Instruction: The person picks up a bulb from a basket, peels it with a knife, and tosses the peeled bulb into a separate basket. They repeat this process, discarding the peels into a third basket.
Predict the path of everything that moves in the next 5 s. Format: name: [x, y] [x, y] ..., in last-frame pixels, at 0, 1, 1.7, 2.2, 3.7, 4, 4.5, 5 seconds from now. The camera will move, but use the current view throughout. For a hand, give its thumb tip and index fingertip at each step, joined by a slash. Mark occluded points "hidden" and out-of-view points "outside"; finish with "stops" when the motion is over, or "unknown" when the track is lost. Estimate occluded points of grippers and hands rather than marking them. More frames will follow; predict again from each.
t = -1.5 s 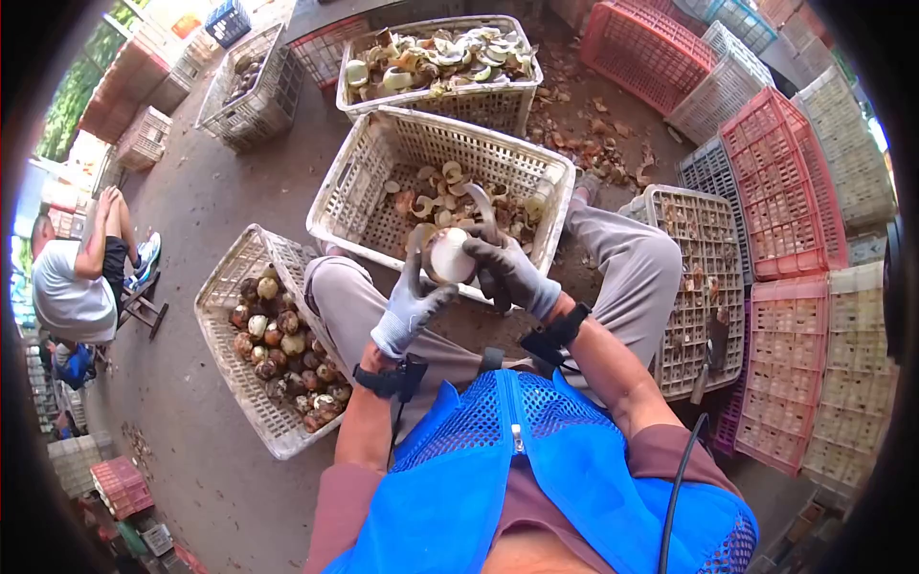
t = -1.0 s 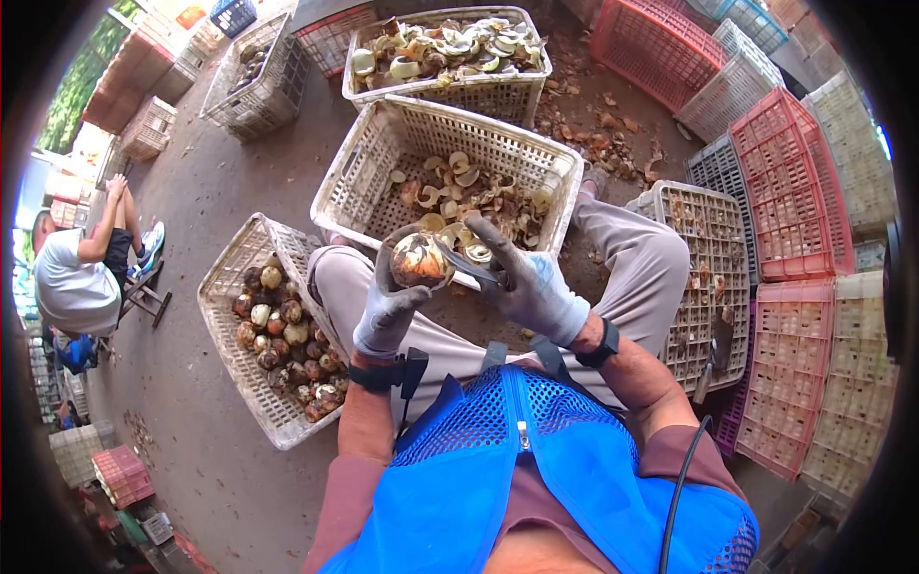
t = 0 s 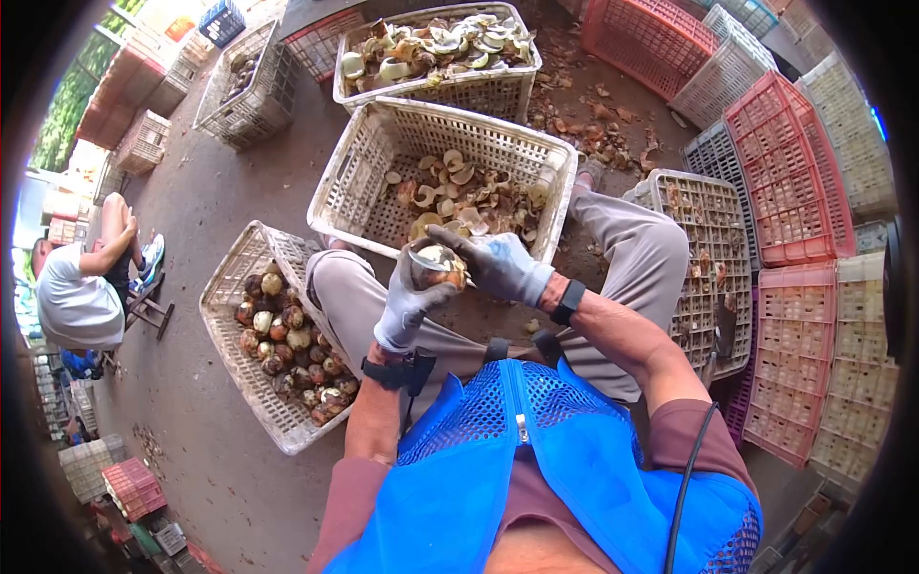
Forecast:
curved peeling knife: [442, 267] [464, 248] [463, 247] [480, 255] [466, 274] [475, 236] [496, 233] [473, 246]
small onion bulb: [438, 268] [431, 241] [436, 247] [446, 249] [459, 259] [456, 244] [465, 249] [451, 257]
left hand: [455, 289]/[437, 240] [442, 256]/[419, 216] [434, 257]/[437, 227] [434, 263]/[440, 239] [460, 264]/[450, 242] [464, 246]/[454, 223] [446, 246]/[443, 225] [455, 263]/[435, 216]
right hand: [464, 271]/[435, 227] [470, 279]/[468, 214] [460, 285]/[458, 227] [477, 277]/[473, 226] [484, 283]/[485, 234] [477, 244]/[484, 205] [479, 237]/[489, 228] [477, 254]/[486, 225]

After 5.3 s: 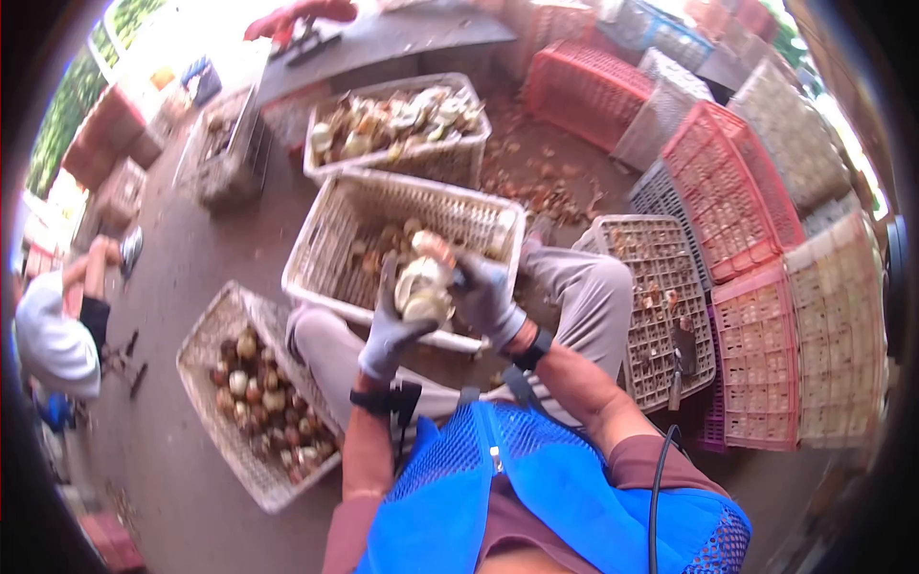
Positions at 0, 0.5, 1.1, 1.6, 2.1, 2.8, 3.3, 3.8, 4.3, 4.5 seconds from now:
curved peeling knife: [449, 276] [445, 253] [781, 184] [556, 232] [442, 275] [418, 289] [421, 291] [383, 296] [362, 301] [377, 303]
small onion bulb: [422, 291] [417, 300] [795, 182] hidden hidden hidden hidden hidden hidden hidden
pale yellow onion bulb: [273, 400] [273, 400] [273, 400] [273, 400] [273, 400] [273, 400] [276, 389] [235, 334] [341, 294] [366, 297]
left hand: [435, 325]/[392, 255] [424, 316]/[389, 268] [354, 318]/[354, 292] [229, 441]/[231, 436] [271, 405]/[260, 409] [270, 395]/[268, 402] [281, 382]/[266, 392] [228, 351]/[234, 322] [352, 324]/[332, 267] [378, 312]/[360, 272]
right hand: [442, 274]/[442, 248] [439, 279]/[434, 277] [786, 172]/[773, 182] [544, 253]/[537, 253] [439, 302]/[440, 302] [414, 314]/[420, 314] [415, 315]/[418, 316] [399, 307]/[392, 289] [389, 310]/[368, 238] [409, 302]/[394, 242]

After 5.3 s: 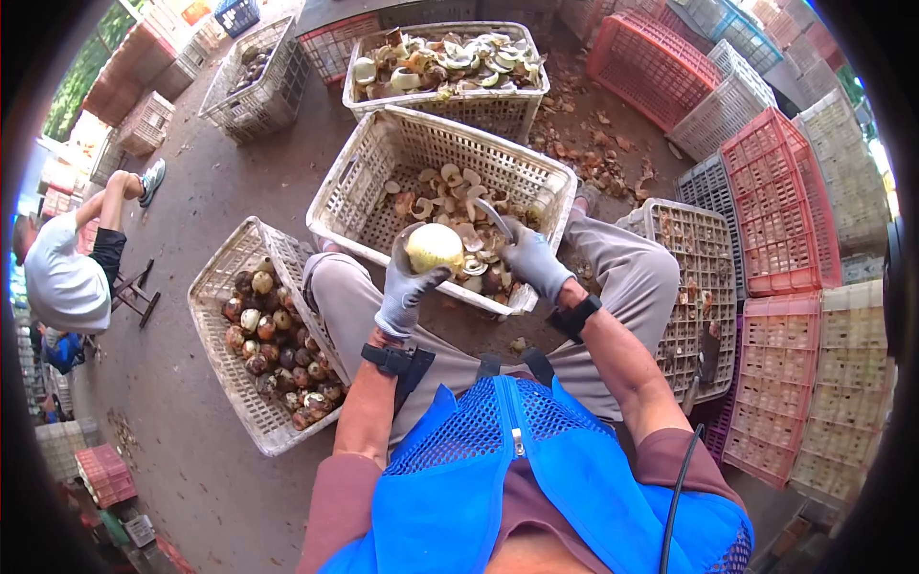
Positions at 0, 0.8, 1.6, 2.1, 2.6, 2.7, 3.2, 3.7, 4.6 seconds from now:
curved peeling knife: [495, 220] [480, 258] [480, 250] [498, 237] [489, 232] [478, 263] [470, 285] [491, 298] [499, 246]
pale yellow onion bulb: [434, 251] [444, 254] [454, 260] [451, 269] [453, 259] [443, 268] [441, 270] [448, 271] [460, 282]
left hand: [451, 270]/[424, 228] [454, 280]/[436, 223] [466, 277]/[445, 236] [454, 280]/[444, 249] [440, 273]/[446, 240] [430, 268]/[442, 243] [419, 269]/[440, 243] [418, 267]/[457, 251] [441, 283]/[467, 258]
right hand: [500, 246]/[509, 217] [494, 270]/[501, 205] [495, 251]/[489, 205] [510, 260]/[505, 213] [478, 270]/[472, 243] [473, 281]/[464, 236] [487, 298]/[475, 237] [502, 293]/[496, 248] [494, 285]/[482, 269]

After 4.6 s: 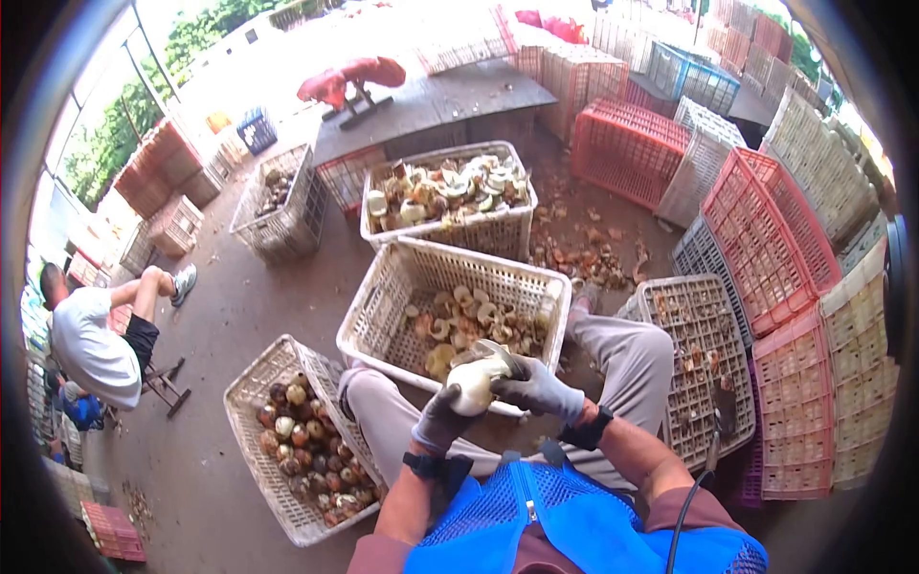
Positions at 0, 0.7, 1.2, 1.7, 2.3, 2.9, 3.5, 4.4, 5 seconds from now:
curved peeling knife: [497, 354] [492, 360] [479, 351] [512, 281] [499, 302] [776, 255] [692, 254] [507, 370] [489, 347]
pale yellow onion bulb: [470, 387] [472, 379] [461, 360] [466, 370] [450, 372] [735, 256] hidden hidden hidden
left hand: [452, 389]/[475, 367] [471, 389]/[471, 356] [440, 363]/[456, 342] [466, 381]/[456, 336] [463, 390]/[422, 335] [486, 363]/[486, 319] [311, 393]/[308, 374] [365, 456]/[354, 452] [323, 392]/[322, 370]
right hand: [495, 386]/[485, 375] [493, 364]/[503, 351] [484, 355]/[487, 333] [510, 287]/[517, 277] [488, 331]/[496, 304] [730, 258]/[740, 253] [686, 282]/[686, 277] [504, 387]/[507, 374] [480, 374]/[476, 372]

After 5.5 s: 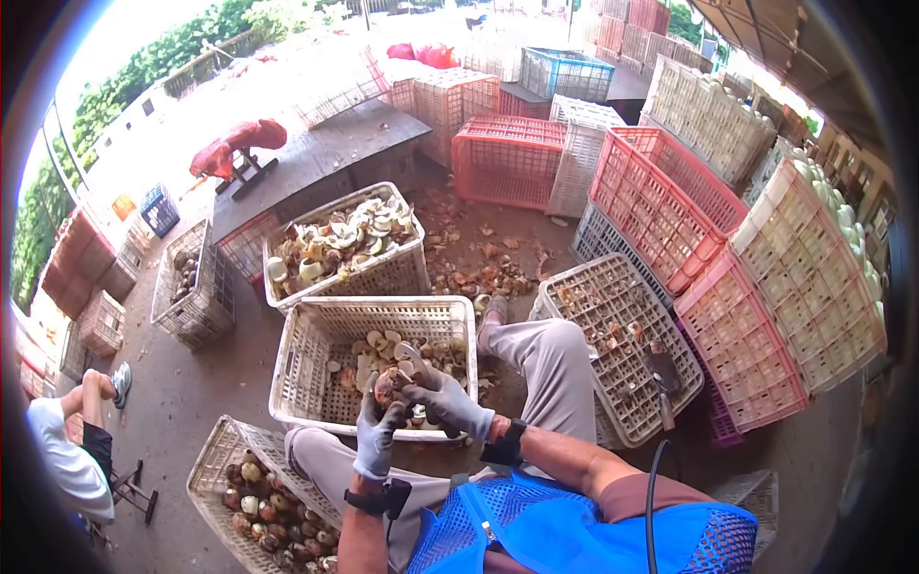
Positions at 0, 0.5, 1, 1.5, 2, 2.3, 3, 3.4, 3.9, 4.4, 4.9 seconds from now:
curved peeling knife: [412, 359] [375, 420] [398, 394] [398, 400] [406, 381] [414, 368] [414, 363] [436, 371] [403, 393] [402, 396] [346, 397]
dark brown onion bulb: [393, 387] [364, 404] [390, 415] [393, 413] [391, 416] [377, 405] [386, 394] hidden hidden hidden hidden
left hand: [401, 403]/[384, 376] [368, 418]/[354, 391] [389, 426]/[384, 401] [392, 423]/[391, 406] [393, 427]/[390, 402] [373, 422]/[376, 396] [394, 412]/[369, 388] [252, 503]/[247, 493] [329, 559]/[321, 563] [341, 556]/[324, 554] [270, 488]/[249, 452]
right hand: [408, 387]/[403, 381] [394, 415]/[372, 370] [414, 403]/[391, 375] [423, 412]/[409, 395] [425, 400]/[408, 366] [428, 389]/[418, 366] [405, 390]/[401, 376] [431, 392]/[431, 385] [401, 415]/[402, 409] [409, 418]/[402, 412] [343, 422]/[341, 421]

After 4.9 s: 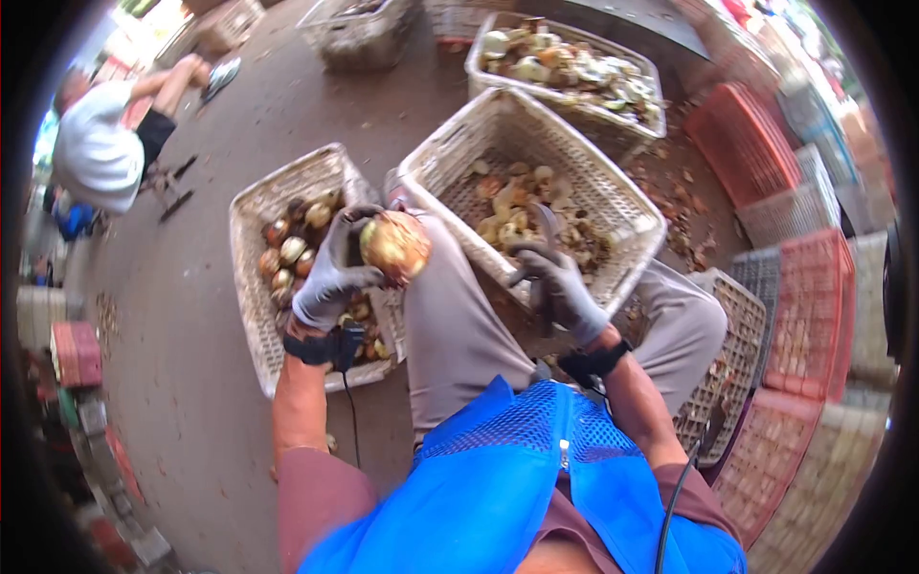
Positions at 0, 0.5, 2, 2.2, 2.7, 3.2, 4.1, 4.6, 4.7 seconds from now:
curved peeling knife: [546, 228] [635, 260] [579, 264] [581, 255] [579, 255] [556, 280] [590, 254] [637, 249] [632, 270]
large brown onion bulb: [395, 245] [586, 259] [562, 264] [563, 269] [561, 260] [570, 262] [567, 260] [601, 260] [600, 253]
left hand: [386, 281]/[380, 214] [584, 290]/[574, 228] [573, 292]/[560, 247] [566, 290]/[562, 246] [548, 272]/[557, 248] [560, 287]/[566, 253] [559, 275]/[566, 241] [595, 277]/[587, 234] [600, 266]/[593, 236]
right hand: [524, 252]/[512, 246] [607, 300]/[633, 247] [577, 289]/[591, 241] [582, 280]/[597, 239] [567, 291]/[558, 277] [575, 291]/[593, 245] [583, 263]/[579, 266] [621, 255]/[603, 255] [609, 264]/[609, 256]

